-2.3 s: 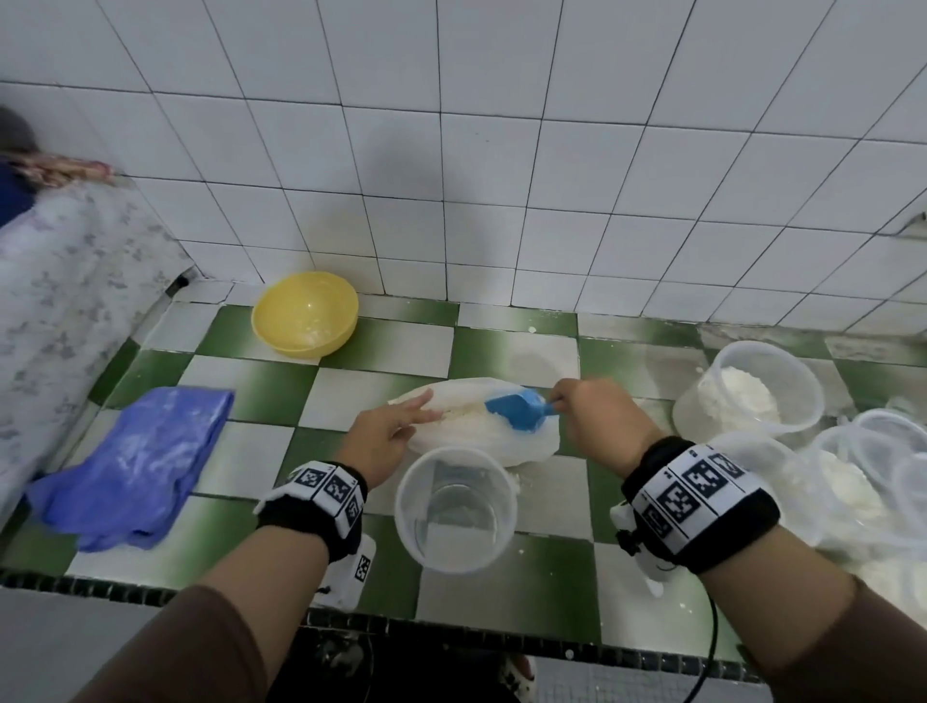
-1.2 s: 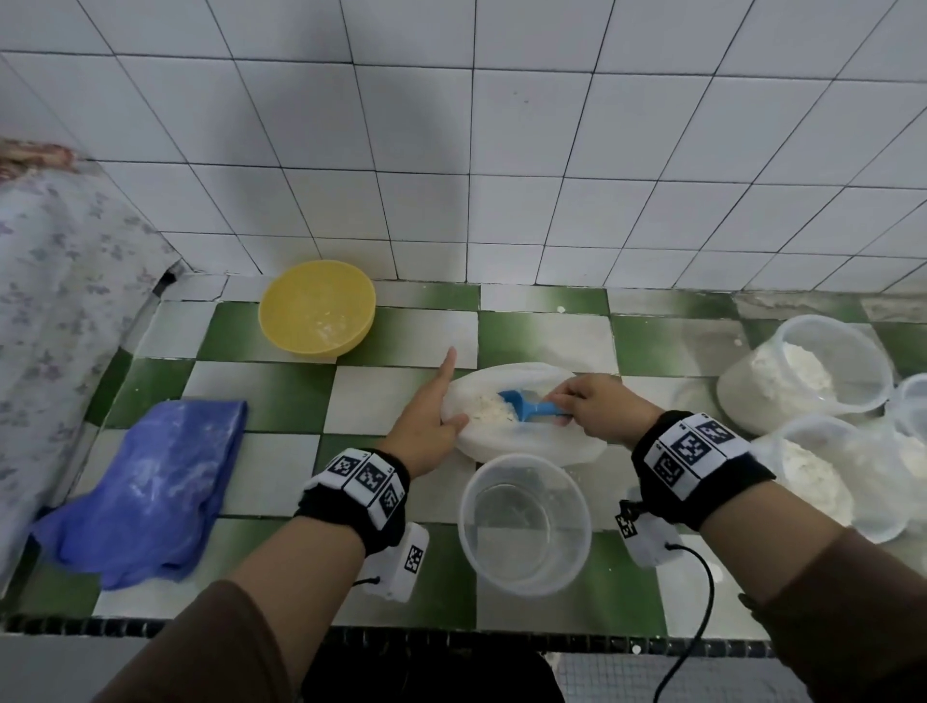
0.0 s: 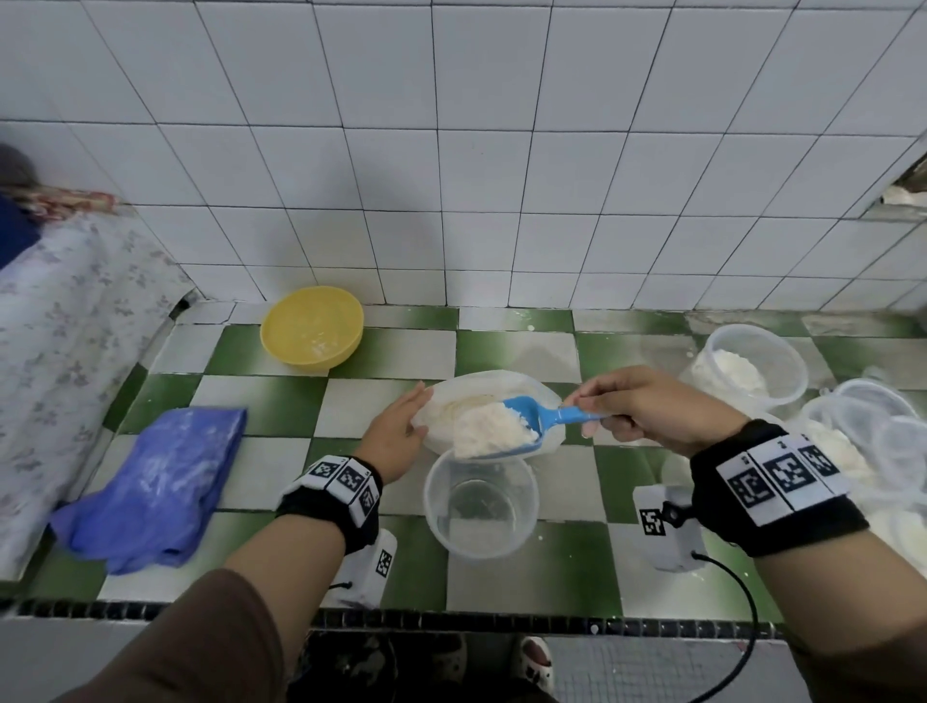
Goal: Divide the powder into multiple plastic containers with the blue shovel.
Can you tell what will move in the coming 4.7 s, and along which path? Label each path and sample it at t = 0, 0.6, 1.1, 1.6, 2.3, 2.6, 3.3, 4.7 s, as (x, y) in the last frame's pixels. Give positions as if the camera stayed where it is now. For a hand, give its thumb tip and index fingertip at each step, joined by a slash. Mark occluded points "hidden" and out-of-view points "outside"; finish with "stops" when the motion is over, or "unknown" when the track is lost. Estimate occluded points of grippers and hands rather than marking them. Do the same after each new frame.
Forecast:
blue plastic scoop: (521, 420) (494, 479) (496, 475) (542, 389) (537, 389) (528, 392) (501, 406) (533, 404)
left hand: (423, 431)/(429, 393) (422, 432)/(428, 393) (422, 432)/(424, 391) (424, 414)/(414, 381) (430, 414)/(415, 385) (431, 415)/(416, 383) (437, 420)/(417, 387) (441, 421)/(420, 390)
right hand: (580, 409)/(564, 418) (543, 465)/(524, 466) (550, 459)/(532, 459) (588, 394)/(571, 383) (581, 380)/(557, 374) (563, 386)/(542, 381) (541, 395)/(533, 405) (584, 406)/(573, 409)

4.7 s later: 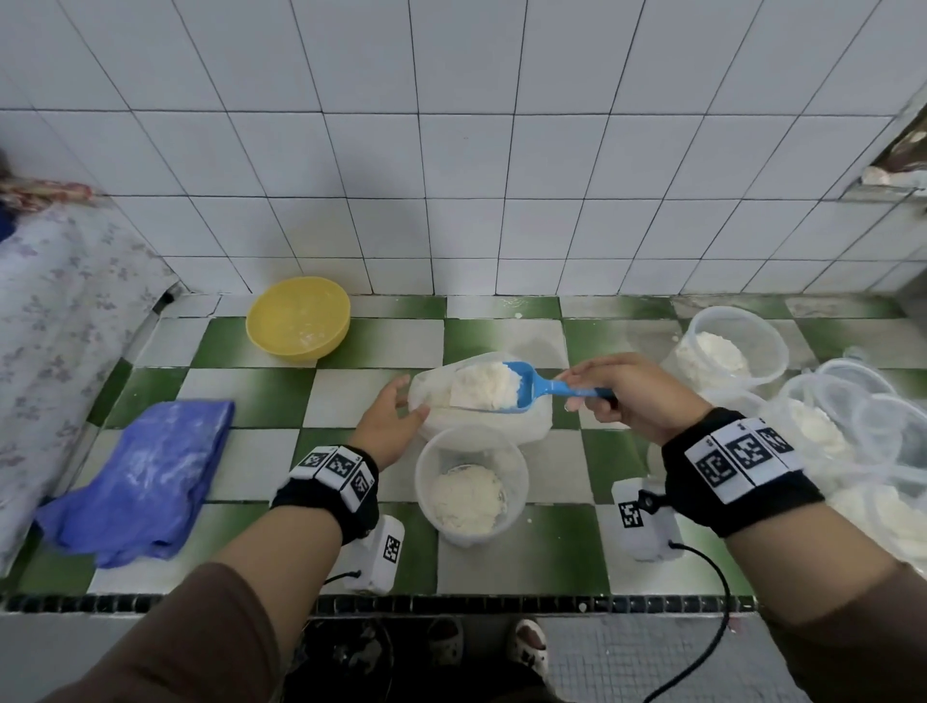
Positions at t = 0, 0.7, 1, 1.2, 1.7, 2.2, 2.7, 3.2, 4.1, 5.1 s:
blue plastic scoop: (519, 387) (490, 466) (497, 436) (521, 379) (509, 378) (502, 394) (487, 392) (493, 375) (502, 445) (495, 391)
left hand: (429, 407)/(408, 378) (427, 417)/(400, 387) (429, 416)/(401, 389) (429, 409)/(401, 389) (436, 411)/(414, 397) (432, 409)/(400, 378) (440, 386)/(409, 361) (433, 392)/(401, 364) (445, 419)/(428, 377) (451, 413)/(413, 385)
right hand: (569, 387)/(558, 391) (546, 453)/(529, 453) (558, 433)/(544, 433) (585, 388)/(572, 387) (546, 376)/(535, 369) (534, 380)/(532, 389) (512, 382)/(510, 395) (535, 372)/(531, 380) (552, 426)/(542, 432) (566, 389)/(546, 390)

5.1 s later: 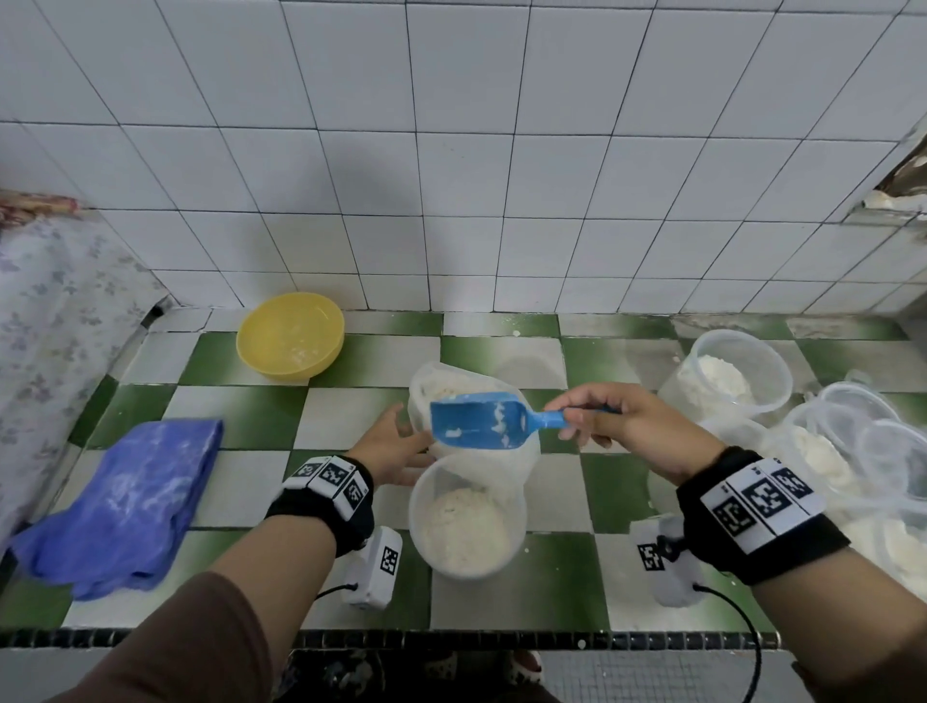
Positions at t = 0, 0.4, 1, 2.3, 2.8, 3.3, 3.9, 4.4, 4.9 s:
blue plastic scoop: (492, 420) (514, 425) (487, 407) (515, 383) (511, 420) (490, 424) (486, 424) (498, 409) (508, 439)
white oblong powder container: (474, 419) (472, 416) (463, 395) (479, 405) (476, 411) (469, 411) (480, 412) (479, 415) (481, 420)
left hand: (447, 438)/(408, 406) (437, 432)/(413, 412) (418, 391)/(401, 368) (451, 445)/(421, 406) (419, 406)/(400, 383) (417, 401)/(392, 394) (439, 396)/(418, 379) (434, 411)/(407, 390) (426, 425)/(409, 402)
right hand: (565, 420)/(545, 420) (550, 409)/(549, 414) (524, 398)/(531, 416) (547, 367)/(544, 377) (548, 403)/(546, 416) (521, 413)/(522, 426) (512, 415)/(513, 428) (542, 401)/(537, 416) (566, 422)/(555, 439)

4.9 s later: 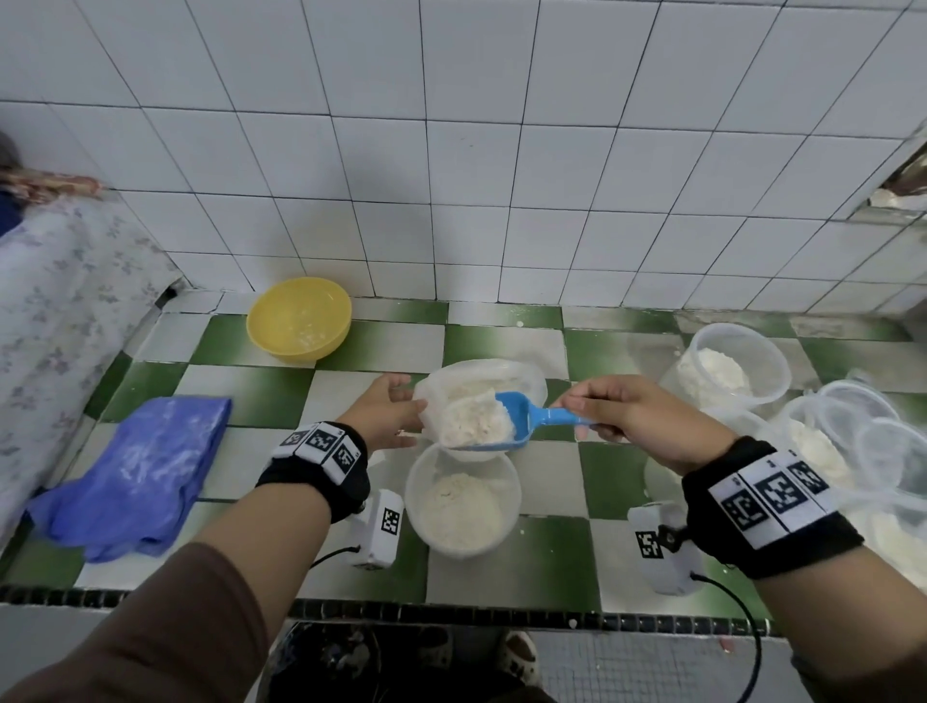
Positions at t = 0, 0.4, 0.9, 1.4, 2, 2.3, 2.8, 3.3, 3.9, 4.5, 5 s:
blue plastic scoop: (505, 419) (488, 471) (473, 474) (509, 399) (507, 388) (500, 408) (486, 409) (498, 390) (499, 438) (491, 467) (524, 395)
left hand: (427, 407)/(412, 385) (427, 407)/(408, 387) (428, 412)/(407, 387) (438, 416)/(409, 388) (443, 413)/(417, 388) (438, 406)/(408, 380) (444, 397)/(428, 363) (429, 403)/(424, 373) (428, 416)/(421, 383) (434, 428)/(422, 386) (447, 423)/(426, 390)
right hand: (563, 404)/(552, 421) (530, 452)/(520, 459) (531, 461)/(514, 458) (574, 394)/(564, 408) (545, 383)/(536, 384) (543, 396)/(538, 405) (518, 398)/(518, 411) (546, 384)/(535, 394) (557, 417)/(544, 430) (556, 459)/(533, 457) (577, 395)/(561, 400)

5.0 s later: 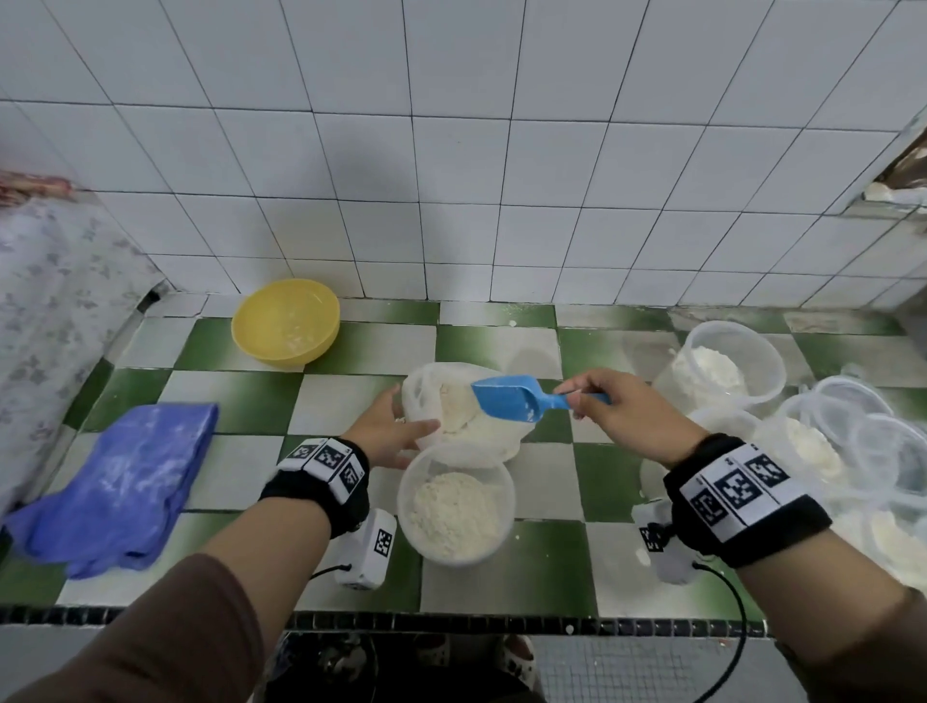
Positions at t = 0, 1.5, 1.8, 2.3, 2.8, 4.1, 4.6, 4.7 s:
blue plastic scoop: (517, 399) (480, 418) (477, 412) (496, 396) (489, 452) (497, 383) (488, 420) (486, 418)
white oblong powder container: (466, 412) (471, 402) (468, 399) (467, 403) (465, 400) (465, 400) (458, 393) (459, 392)
left hand: (439, 427)/(418, 394) (435, 396)/(414, 370) (439, 396)/(411, 373) (429, 421)/(415, 415) (435, 434)/(410, 430) (425, 442)/(405, 424) (410, 375)/(399, 361) (418, 370)/(401, 358)
right hand: (571, 398)/(555, 403) (515, 403)/(509, 419) (522, 398)/(513, 412) (556, 383)/(541, 395) (541, 436)/(523, 442) (537, 375)/(522, 371) (522, 401)/(524, 417) (523, 400)/(525, 415)

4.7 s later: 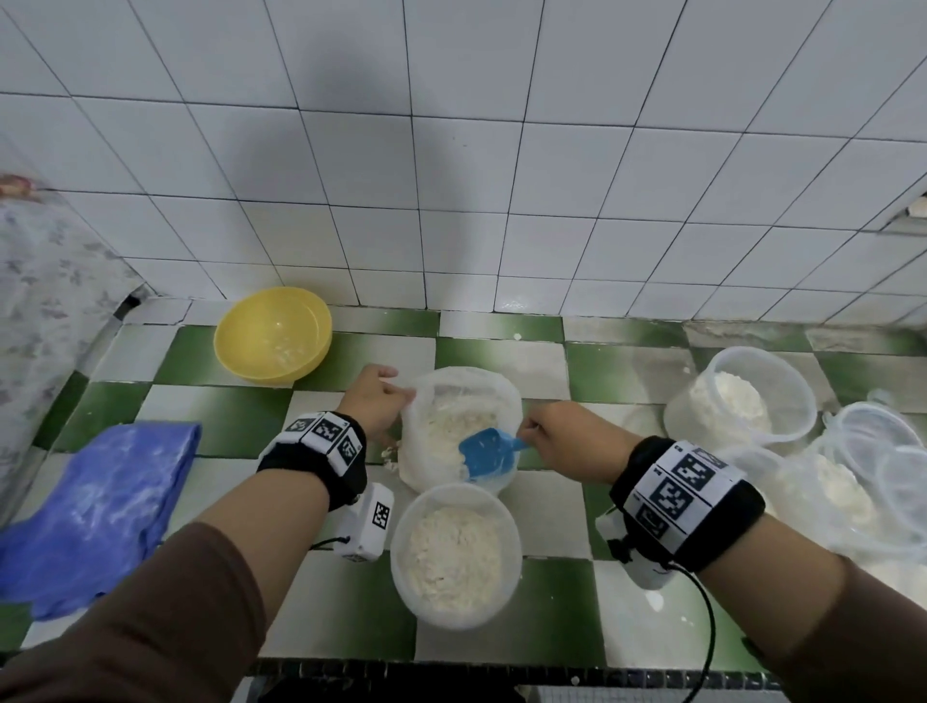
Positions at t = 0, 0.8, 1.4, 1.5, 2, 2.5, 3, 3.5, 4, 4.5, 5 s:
blue plastic scoop: (490, 452) (496, 432) (485, 444) (487, 441) (501, 424) (499, 507) (488, 537) (528, 430) (502, 428) (499, 446) (489, 448)
white oblong powder container: (461, 426) (466, 427) (470, 426) (469, 426) (471, 439) (476, 448) (476, 448) (476, 448) (467, 438) (465, 440) (473, 430)
left hand: (416, 395)/(398, 379) (420, 431)/(390, 404) (440, 430)/(420, 390) (438, 439)/(413, 392) (425, 452)/(399, 421) (413, 461)/(396, 447) (427, 462)/(399, 452) (443, 470)/(403, 450) (433, 463)/(402, 443) (419, 435)/(397, 418) (440, 415)/(425, 395)
right hand: (530, 434)/(532, 450) (535, 415)/(534, 426) (512, 437)/(517, 448) (517, 435)/(521, 445) (548, 424)/(545, 432) (558, 486)/(545, 490) (550, 523)/(528, 520) (573, 430)/(565, 436) (532, 416)/(526, 420) (532, 426)/(544, 442) (509, 437)/(509, 456)

